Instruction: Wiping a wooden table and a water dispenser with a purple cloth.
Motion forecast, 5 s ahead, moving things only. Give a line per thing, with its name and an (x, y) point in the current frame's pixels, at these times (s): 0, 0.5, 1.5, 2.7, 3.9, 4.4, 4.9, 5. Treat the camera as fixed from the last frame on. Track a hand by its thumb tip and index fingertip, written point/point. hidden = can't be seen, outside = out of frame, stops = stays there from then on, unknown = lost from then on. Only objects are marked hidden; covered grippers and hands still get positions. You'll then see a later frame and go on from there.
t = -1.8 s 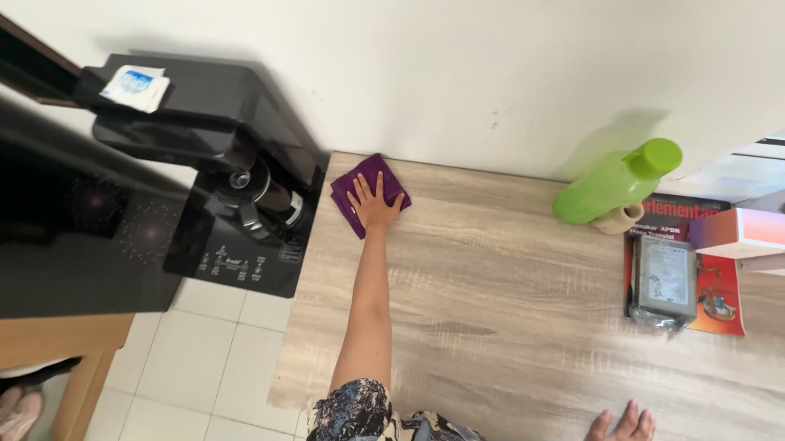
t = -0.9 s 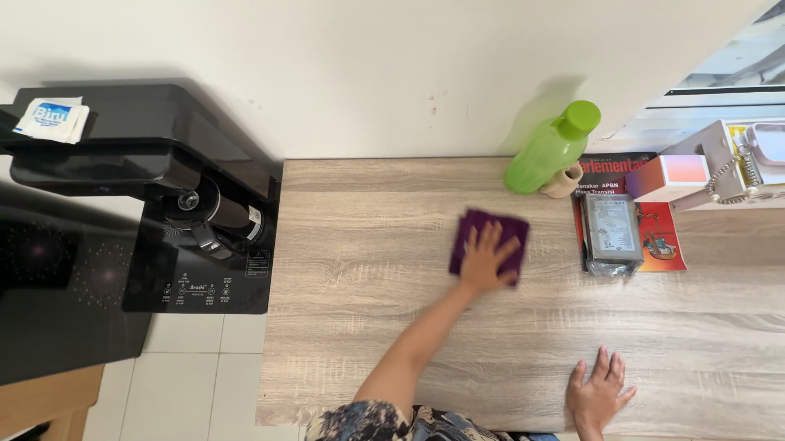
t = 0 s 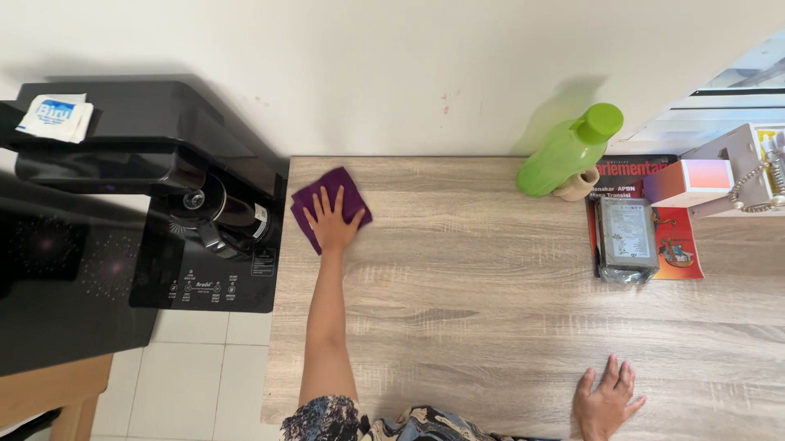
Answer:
purple cloth: (330, 209) (459, 196) (520, 346) (446, 319) (583, 340) (666, 348) (613, 354) (669, 346)
left hand: (367, 210)/(342, 184) (492, 217)/(484, 180) (542, 364)/(533, 317) (394, 288)/(373, 264) (394, 281)/(371, 258) (409, 276)/(382, 257) (538, 276)/(516, 249) (539, 276)/(517, 249)
right hand: (589, 369)/(615, 355) (583, 369)/(608, 356) (573, 363)/(597, 349) (430, 326)/(426, 293) (551, 331)/(577, 315) (630, 339)/(658, 320) (587, 374)/(596, 336) (641, 353)/(652, 325)

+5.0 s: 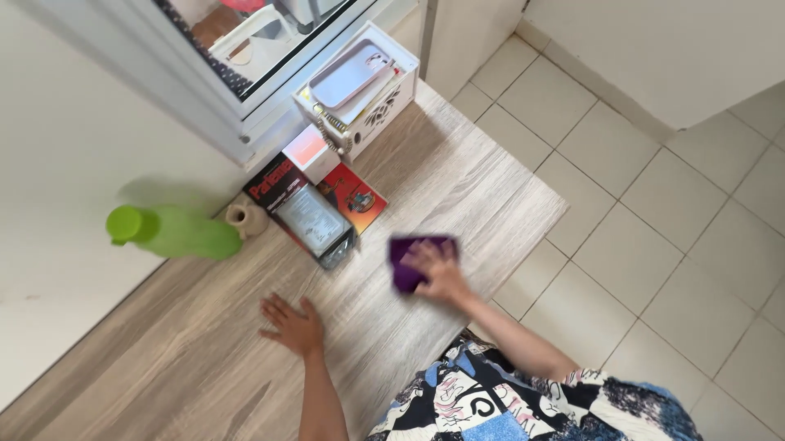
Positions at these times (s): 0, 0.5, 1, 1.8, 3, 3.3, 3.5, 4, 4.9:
purple cloth: (423, 263) (411, 199) (434, 139) (502, 201) (446, 105) (499, 190) (548, 220) (410, 296) outside
left hand: (303, 297)/(268, 294) (305, 299)/(269, 293) (299, 300)/(263, 295) (297, 295)/(262, 291) (311, 307)/(275, 301) (314, 294)/(279, 287) (315, 292)/(280, 286) (311, 303)/(283, 296) outside
right hand: (408, 288)/(403, 257) (397, 221)/(393, 188) (413, 164)/(415, 134) (495, 218)/(494, 201) (459, 129)/(433, 111) (503, 219)/(482, 198) (536, 234)/(530, 207) (411, 332)/(382, 310) outside

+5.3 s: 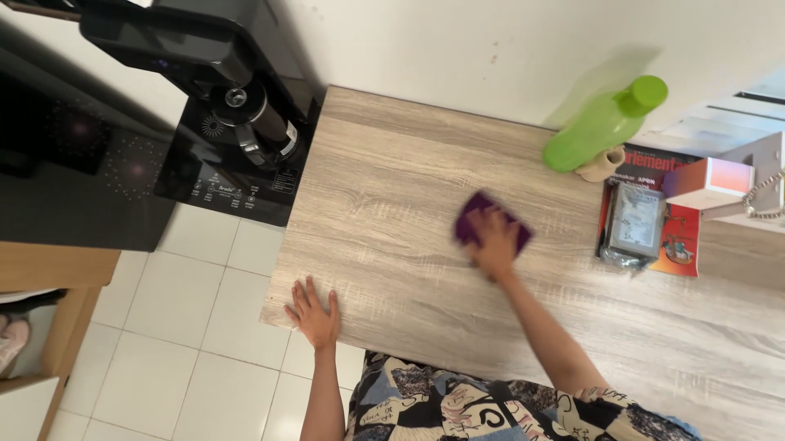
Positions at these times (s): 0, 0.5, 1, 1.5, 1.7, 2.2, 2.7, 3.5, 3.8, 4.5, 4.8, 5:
purple cloth: (493, 229) (460, 250) (427, 126) (348, 144) (331, 204) (408, 267) (301, 270) (264, 214) (261, 206) (203, 148) (228, 131) (231, 128)
left hand: (332, 290)/(305, 275) (324, 274)/(294, 260) (328, 270)/(297, 257) (319, 280)/(295, 261) (318, 282)/(291, 264) (316, 289)/(286, 269) (269, 274)/(250, 268) (290, 213)/(265, 193) (285, 203)/(267, 180) (213, 138)/(204, 115) (239, 122)/(229, 97) (244, 118)/(236, 95)
right hand: (466, 245)/(471, 213) (446, 279)/(439, 243) (406, 145)/(410, 110) (332, 169)/(325, 135) (317, 233)/(307, 198) (387, 286)/(391, 252) (287, 270)/(287, 254) (304, 222)/(310, 201) (313, 209)/(330, 189) stops

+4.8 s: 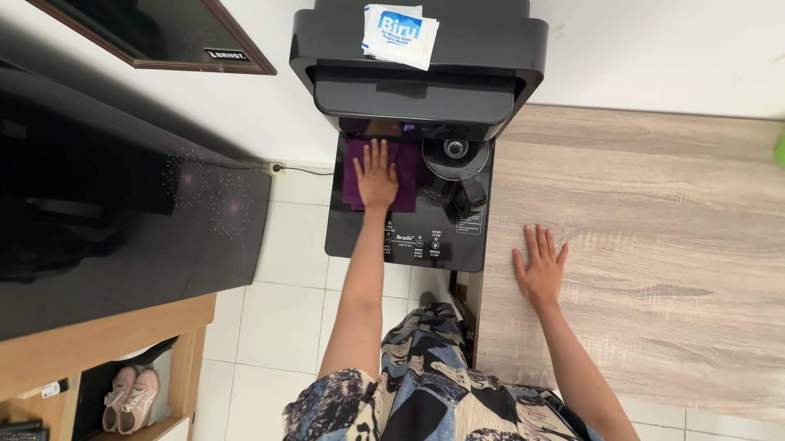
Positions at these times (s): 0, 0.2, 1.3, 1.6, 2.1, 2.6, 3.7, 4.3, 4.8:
purple cloth: (380, 175) (382, 171) (448, 244) (448, 243) (443, 268) (482, 297) (616, 304) (579, 297) (579, 226)
left hand: (391, 164)/(380, 138) (395, 159)/(385, 134) (479, 259)/(471, 226) (469, 280)/(463, 225) (441, 282)/(462, 257) (472, 292)/(491, 273) (587, 310)/(573, 265) (560, 300)/(585, 266) (451, 159)/(450, 139)
right hand: (514, 250)/(527, 224) (514, 250)/(527, 224) (516, 248)/(529, 223) (517, 248)/(530, 222) (519, 246)/(533, 220) (524, 265)/(502, 253) (654, 321)/(648, 275) (593, 323)/(597, 269) (629, 218)/(623, 197)

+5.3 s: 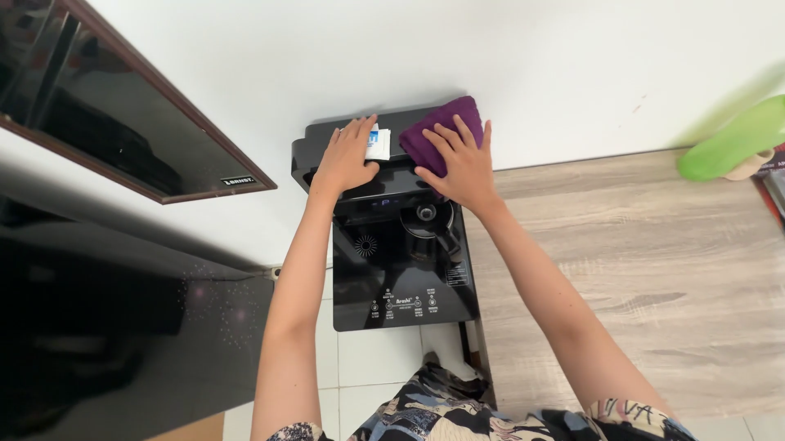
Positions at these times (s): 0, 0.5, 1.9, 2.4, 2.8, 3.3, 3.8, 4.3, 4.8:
purple cloth: (442, 136) (444, 129) (443, 134) (329, 146) (447, 127) (473, 181) (489, 164) (364, 192) (334, 220)
white and blue Biru packets: (370, 142) (371, 149) (306, 160) (292, 171) (325, 137) (331, 138) (336, 136) (335, 134) (331, 130)
left hand: (371, 167)/(373, 118) (369, 163)/(371, 129) (306, 180)/(299, 145) (293, 189)/(283, 159) (324, 154)/(321, 128) (329, 151)/(328, 133) (332, 146)/(334, 133) stops
right hand: (418, 170)/(428, 131) (451, 167)/(429, 125) (405, 134)/(417, 111) (295, 167)/(285, 138) (425, 139)/(422, 110) (475, 163)/(460, 160) (463, 182)/(462, 160) (327, 212)/(321, 193) (336, 239)/(323, 213)

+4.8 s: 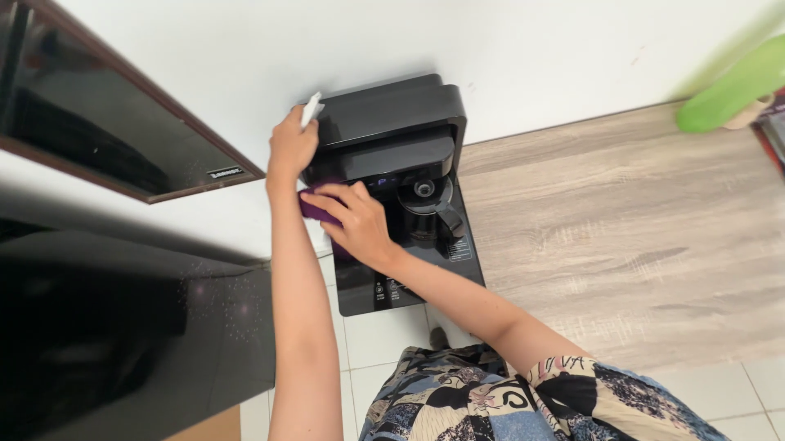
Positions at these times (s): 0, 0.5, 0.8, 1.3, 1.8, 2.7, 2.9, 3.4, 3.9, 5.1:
purple cloth: (321, 203) (439, 143) (486, 153) (438, 172) (446, 214) (473, 214) (472, 191) (548, 229) (565, 297) (734, 283)
white and blue Biru packets: (310, 109) (312, 126) (318, 129) (311, 134) (310, 132) (315, 130) (312, 132) (318, 123) stops
left hand: (313, 120)/(309, 110) (320, 135)/(305, 122) (331, 134)/(305, 120) (344, 127)/(315, 108) (346, 125)/(316, 108) (338, 131)/(323, 106) (340, 131)/(324, 104) (344, 125)/(317, 87) (339, 115)/(306, 99) (512, 232)/(502, 206)
right hand: (325, 222)/(308, 196) (419, 165)/(408, 145) (490, 134)/(483, 119) (441, 148)/(421, 150) (440, 200)/(436, 190) (448, 216)/(446, 194) (449, 194)/(446, 179) (521, 218)/(534, 198) (531, 298)/(538, 281) (677, 269)/(695, 256)

